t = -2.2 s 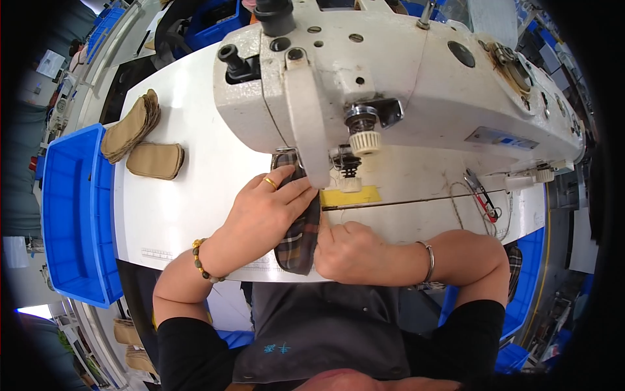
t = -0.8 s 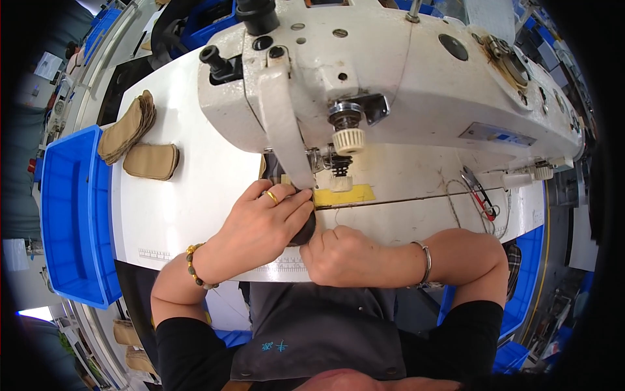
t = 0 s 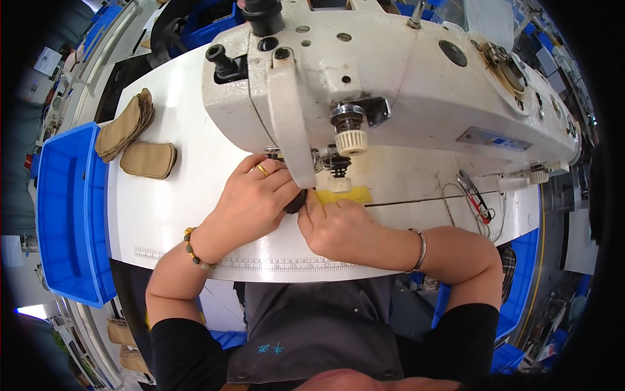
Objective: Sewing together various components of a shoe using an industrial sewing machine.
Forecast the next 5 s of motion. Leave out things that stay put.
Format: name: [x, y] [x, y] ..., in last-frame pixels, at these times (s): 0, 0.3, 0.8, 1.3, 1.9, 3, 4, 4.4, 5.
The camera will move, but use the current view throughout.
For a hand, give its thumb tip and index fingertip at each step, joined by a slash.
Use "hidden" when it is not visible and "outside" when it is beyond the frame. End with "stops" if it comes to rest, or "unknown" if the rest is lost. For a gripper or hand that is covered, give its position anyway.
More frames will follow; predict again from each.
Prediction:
plaid fabric shoe piece with tan lining: [291, 186] [293, 186] [294, 168] [294, 164] stops
left hand: [276, 202]/[299, 183] [280, 200]/[303, 180] [282, 188]/[294, 169] [284, 178]/[290, 168] [276, 180]/[253, 165] [299, 190]/[304, 173] [293, 180]/[296, 170] [293, 177]/[295, 167] [294, 178]/[294, 164]
right hand: [319, 225]/[318, 211] [318, 223]/[312, 207] [318, 195]/[317, 187] [323, 182]/[322, 183] [316, 181]/[324, 179] [322, 186]/[323, 186] [327, 200]/[315, 181] stops

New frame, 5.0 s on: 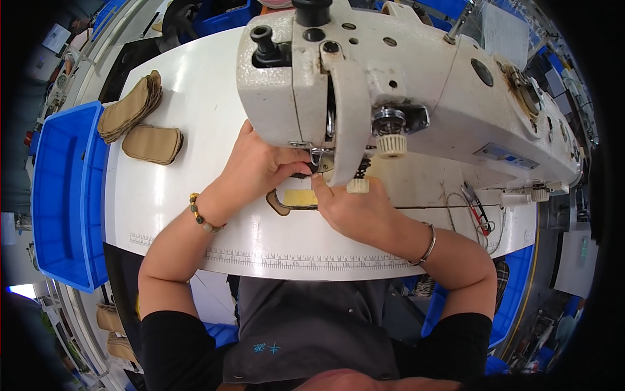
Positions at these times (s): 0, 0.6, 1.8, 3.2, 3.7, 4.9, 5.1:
plaid fabric shoe piece with tan lining: [301, 158] [298, 158] [251, 135] [251, 146] [252, 157] [258, 160] [251, 156]
left hand: [303, 174]/[304, 161] [307, 172]/[308, 160] [300, 161]/[302, 150] [304, 153]/[305, 137] [302, 155]/[305, 138] [275, 189]/[267, 178] [274, 180]/[280, 173]
right hand: [332, 200]/[320, 177] [338, 192]/[325, 172] [336, 196]/[336, 194] [325, 191]/[312, 170] [329, 195]/[318, 176] [325, 191]/[320, 172] [325, 187]/[320, 170]

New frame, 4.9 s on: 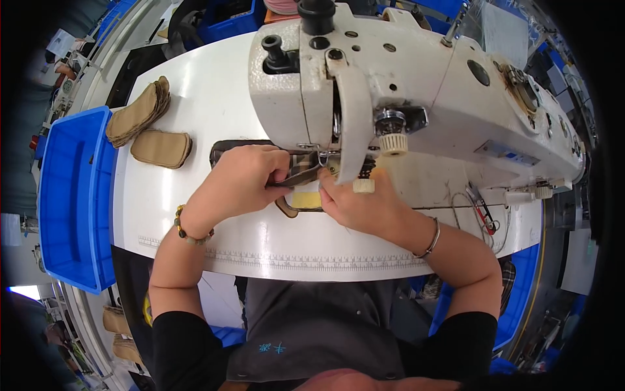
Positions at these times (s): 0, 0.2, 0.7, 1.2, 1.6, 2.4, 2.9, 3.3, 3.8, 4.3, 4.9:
plaid fabric shoe piece with tan lining: [266, 161] [259, 158] [263, 150] [266, 163] [276, 171] [266, 183] [263, 181] [262, 178] [264, 174] stops
left hand: [282, 190]/[274, 179] [281, 181]/[287, 173] [287, 187]/[299, 170] [298, 154]/[298, 146] [295, 156]/[297, 149] [294, 180]/[301, 168] [301, 189]/[322, 174] [297, 188]/[315, 171] stops
right hand: [332, 191]/[326, 173] [331, 188]/[326, 171] [332, 186]/[330, 173] [333, 193]/[324, 178] [328, 198]/[327, 189] [327, 201]/[326, 193] [325, 208]/[323, 199] [327, 208]/[327, 202] [325, 207]/[327, 204] [328, 205]/[331, 205] [325, 204]/[331, 208]

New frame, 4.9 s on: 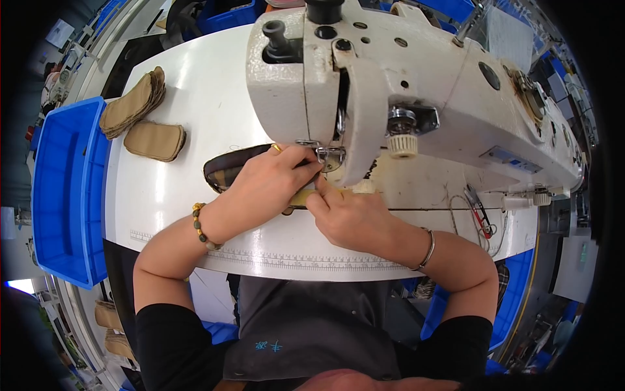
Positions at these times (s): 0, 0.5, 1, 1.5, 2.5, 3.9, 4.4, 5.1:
plaid fabric shoe piece with tan lining: [258, 169] [257, 174] [257, 180] [268, 200] [270, 201] [281, 200] [283, 203] [289, 198]
left hand: [297, 185]/[315, 167] [292, 178]/[305, 168] [290, 175]/[307, 165] [289, 176]/[297, 170] [292, 178]/[299, 169] [292, 179]/[305, 167] [289, 178]/[303, 163] [290, 181]/[305, 168]
right hand: [321, 203]/[328, 207] [323, 202]/[316, 186] [324, 203]/[321, 197] [329, 199]/[312, 172] [324, 209]/[317, 198] [310, 223]/[309, 205] [319, 213]/[323, 209] [310, 238]/[317, 223]

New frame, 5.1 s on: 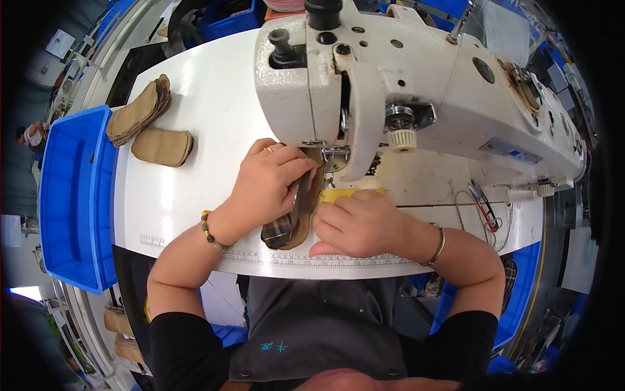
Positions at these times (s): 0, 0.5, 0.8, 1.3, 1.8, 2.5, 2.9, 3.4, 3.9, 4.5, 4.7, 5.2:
plaid fabric shoe piece with tan lining: [297, 199] [302, 208] [302, 201] [301, 194] [304, 183] [291, 168] [292, 167] [299, 164] [301, 164] [304, 167] [305, 165] [311, 154]
left hand: [297, 182]/[312, 169] [308, 203]/[322, 186] [308, 189]/[324, 174] [307, 214]/[321, 195] [307, 192]/[325, 178] [299, 206]/[302, 193] [302, 205]/[294, 199] [309, 210]/[304, 200] [305, 205]/[312, 190] [314, 207]/[319, 201] [314, 206]/[321, 200] [312, 173]/[315, 169]
right hand: [319, 238]/[326, 223] [327, 243]/[328, 232] [329, 230]/[330, 213] [331, 242]/[335, 230] [329, 223]/[333, 212] [331, 218]/[335, 209] [330, 201]/[333, 193] [334, 198]/[337, 197] [333, 211]/[340, 212] [335, 226]/[338, 223] [333, 226]/[338, 225] [340, 198]/[330, 172]

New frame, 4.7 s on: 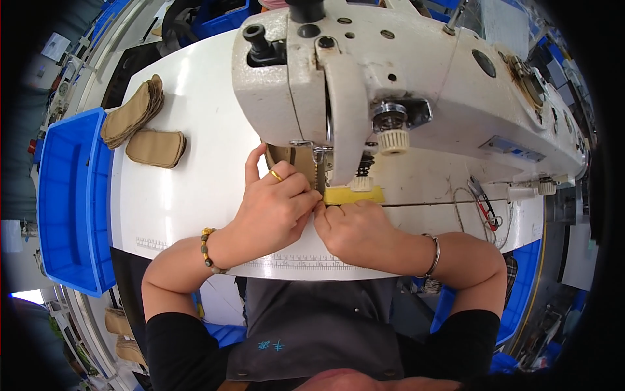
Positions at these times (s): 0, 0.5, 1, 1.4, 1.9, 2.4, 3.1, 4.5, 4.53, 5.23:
plaid fabric shoe piece with tan lining: [298, 164] [305, 153] [299, 158] [301, 161] [303, 160] [302, 158] [269, 139] [273, 139] [272, 138] [263, 140]
left hand: [308, 205]/[315, 200] [306, 172]/[309, 168] [294, 179]/[310, 171] [292, 180]/[311, 173] [299, 174]/[309, 166] [297, 175]/[309, 161] [289, 175]/[299, 159] [292, 171]/[304, 161] [292, 171]/[303, 161] [295, 180]/[307, 156]
right hand: [328, 226]/[333, 225] [335, 197]/[324, 171] [338, 198]/[321, 172] [334, 197]/[320, 174] [337, 189]/[324, 170] [340, 185]/[327, 168] [335, 173]/[327, 161] [328, 172]/[327, 169] [331, 171]/[328, 168] [335, 172]/[331, 168]

